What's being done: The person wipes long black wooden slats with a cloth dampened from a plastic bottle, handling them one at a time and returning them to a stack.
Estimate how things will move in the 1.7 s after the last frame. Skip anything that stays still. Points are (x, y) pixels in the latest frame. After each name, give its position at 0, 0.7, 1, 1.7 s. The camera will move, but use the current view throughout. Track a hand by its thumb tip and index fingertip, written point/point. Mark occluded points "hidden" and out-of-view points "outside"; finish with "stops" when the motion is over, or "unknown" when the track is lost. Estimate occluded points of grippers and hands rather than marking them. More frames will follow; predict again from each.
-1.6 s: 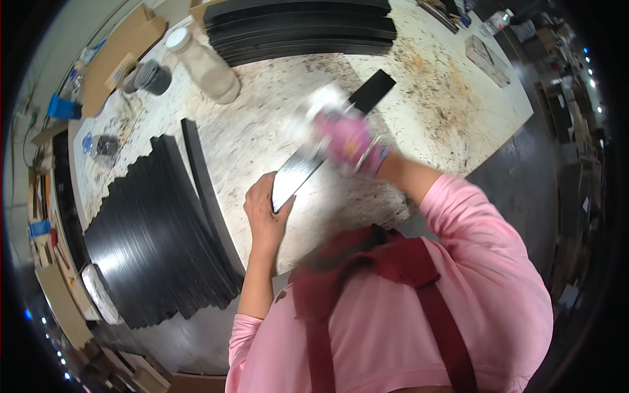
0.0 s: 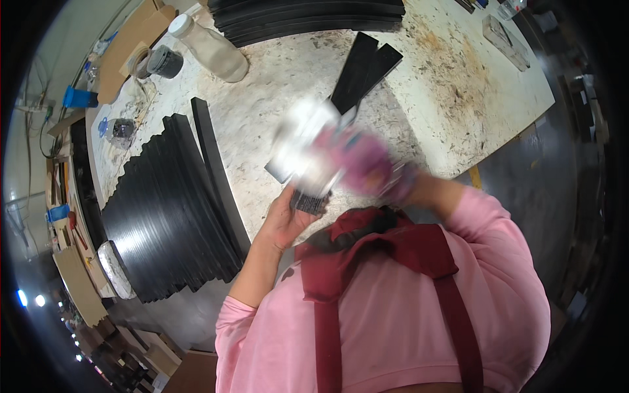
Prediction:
white wiping cloth: (305, 145) (298, 129) (289, 190) (287, 233)
long black wooden slat: (339, 118) (319, 131) (324, 128) (319, 135)
left hand: (293, 178)/(316, 180) (287, 188)/(313, 186) (283, 190)/(306, 186) (274, 205)/(293, 192)
right hand: (335, 148)/(332, 137) (317, 149)/(316, 144) (300, 188)/(292, 176) (308, 189)/(288, 177)

